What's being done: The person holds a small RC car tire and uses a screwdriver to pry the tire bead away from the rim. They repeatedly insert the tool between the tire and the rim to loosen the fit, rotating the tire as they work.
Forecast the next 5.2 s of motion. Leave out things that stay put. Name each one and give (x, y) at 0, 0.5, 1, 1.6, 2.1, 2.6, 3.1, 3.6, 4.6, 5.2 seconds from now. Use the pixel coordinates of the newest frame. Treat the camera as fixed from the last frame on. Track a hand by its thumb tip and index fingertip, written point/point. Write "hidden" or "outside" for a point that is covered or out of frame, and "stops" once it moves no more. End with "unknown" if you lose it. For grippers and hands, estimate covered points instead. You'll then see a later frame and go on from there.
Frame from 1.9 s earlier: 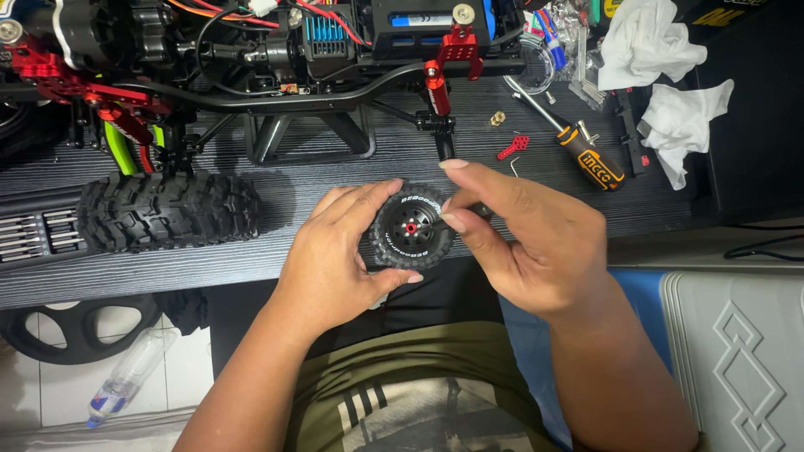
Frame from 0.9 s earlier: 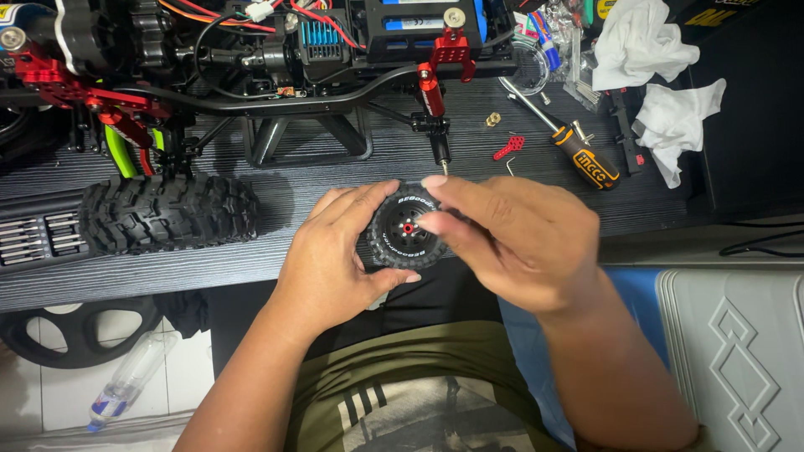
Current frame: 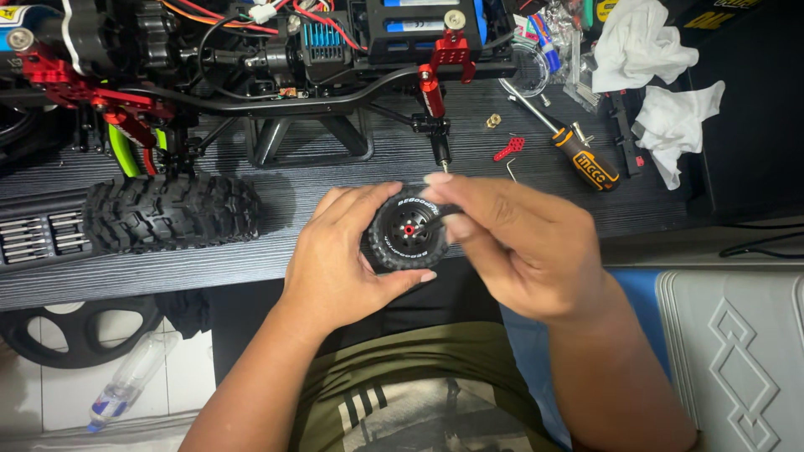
slim gray precision screwdriver: (450, 213) (456, 214) (504, 206) (477, 213) (464, 208) (470, 205) (461, 207) (454, 198) (433, 207) (438, 209)
left hand: (427, 279)/(396, 185) (429, 281)/(398, 188) (445, 303)/(382, 165) (428, 276)/(402, 183) (427, 270)/(398, 185) stops
right hand: (449, 218)/(445, 185) (446, 211)/(448, 180) (510, 201)/(531, 168) (481, 209)/(498, 180) (467, 203)/(479, 172) (475, 200)/(490, 164) (463, 202)/(473, 168) (456, 190)/(456, 151) (420, 197)/(429, 176) (420, 202)/(424, 168)

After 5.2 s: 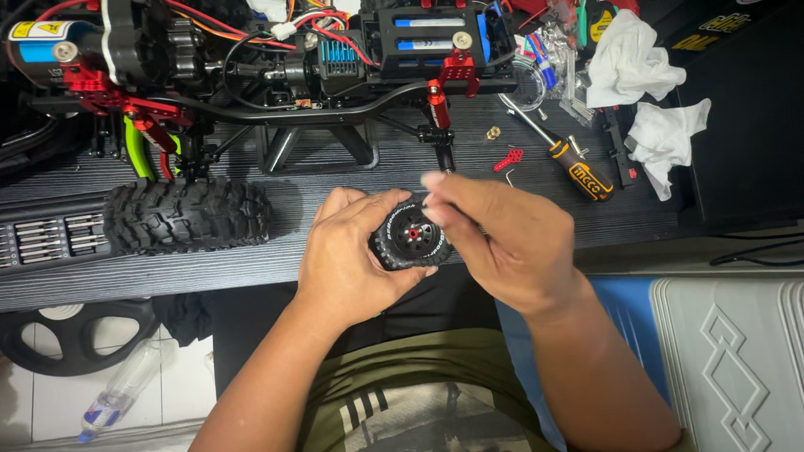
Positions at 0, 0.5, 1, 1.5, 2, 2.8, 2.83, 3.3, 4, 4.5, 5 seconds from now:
slim gray precision screwdriver: (445, 213) (453, 210) (473, 217) (458, 217) (460, 216) (450, 219) (449, 218) (456, 220) (447, 218) stops
right hand: (427, 207)/(433, 174) (433, 202)/(453, 189) (462, 212)/(478, 195) (433, 220)/(455, 168) (448, 221)/(457, 179) (434, 214)/(440, 179) (441, 210)/(444, 177) (435, 222)/(446, 200) (444, 225)/(441, 189) (440, 215)/(449, 186) (431, 217)/(437, 192)

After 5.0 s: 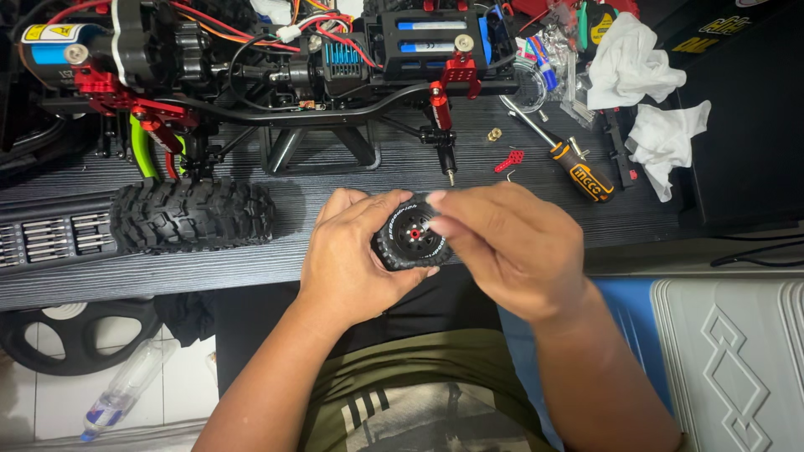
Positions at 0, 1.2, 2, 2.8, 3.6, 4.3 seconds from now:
slim gray precision screwdriver: (450, 222) (456, 228) (462, 226) (478, 220) (449, 221) (458, 215)
right hand: (433, 218)/(439, 192) (443, 237)/(430, 211) (435, 229)/(446, 212) (455, 223)/(466, 200) (445, 234)/(431, 185) (457, 225)/(444, 184)

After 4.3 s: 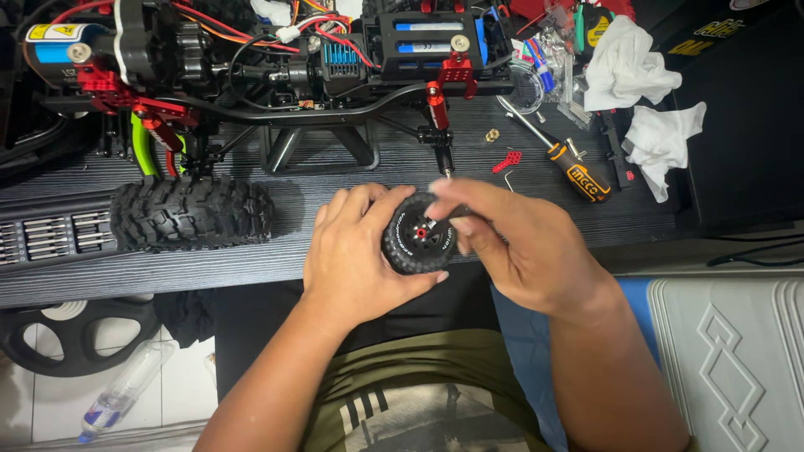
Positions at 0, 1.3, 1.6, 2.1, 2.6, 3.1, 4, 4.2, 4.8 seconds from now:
small black RC wheel with white lettering and red hub: (420, 234) (418, 233) (419, 231) (417, 232) (416, 231) (418, 233) (413, 232) (392, 235) (386, 221)
slim gray precision screwdriver: (456, 213) (456, 218) (464, 216) (462, 208) (456, 223) (467, 227) (474, 239) (476, 263) (458, 259)
left hand: (434, 279)/(409, 193) (437, 282)/(409, 190) (436, 281)/(408, 192) (441, 279)/(403, 191) (434, 280)/(406, 188) (432, 280)/(407, 191) (423, 280)/(396, 191) (400, 278)/(386, 188) (393, 274)/(366, 170)
right hand: (456, 224)/(442, 183) (449, 220)/(455, 201) (461, 224)/(455, 187) (460, 208)/(463, 159) (451, 232)/(445, 207) (451, 244)/(454, 219) (461, 252)/(483, 243) (479, 283)/(484, 261) (469, 279)/(473, 260)

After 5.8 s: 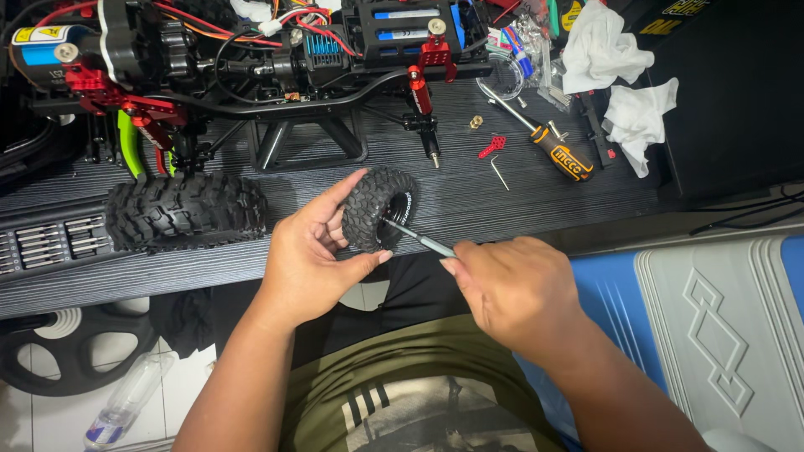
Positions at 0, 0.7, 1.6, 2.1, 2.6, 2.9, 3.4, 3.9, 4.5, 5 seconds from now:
slim gray precision screwdriver: (445, 250) (443, 244) (438, 240) (439, 240) (438, 240) (437, 237) (439, 234) (445, 220) (441, 214) (442, 221)
right hand: (448, 268)/(458, 255) (448, 260)/(453, 247) (443, 260)/(441, 229) (430, 257)/(448, 233) (431, 257)/(441, 241) (423, 260)/(441, 237) (426, 239)/(451, 250) (445, 230)/(444, 215) (465, 242)/(437, 199) (434, 223)/(466, 239)

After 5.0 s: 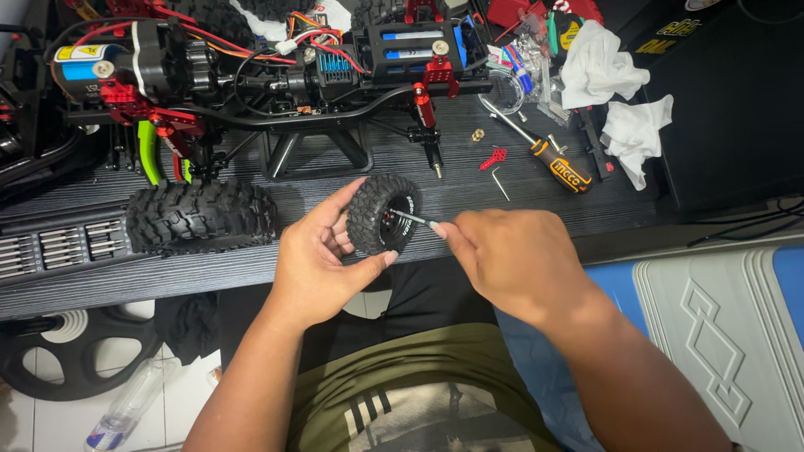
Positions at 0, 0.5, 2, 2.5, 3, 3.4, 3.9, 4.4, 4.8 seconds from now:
right hand: (439, 231)/(470, 247) (430, 250)/(452, 231) (439, 236)/(469, 250) (442, 238)/(443, 222) (440, 238)/(440, 224) (439, 240)/(439, 223) (435, 246)/(450, 236) (427, 237)/(456, 238) (427, 244)/(454, 246)

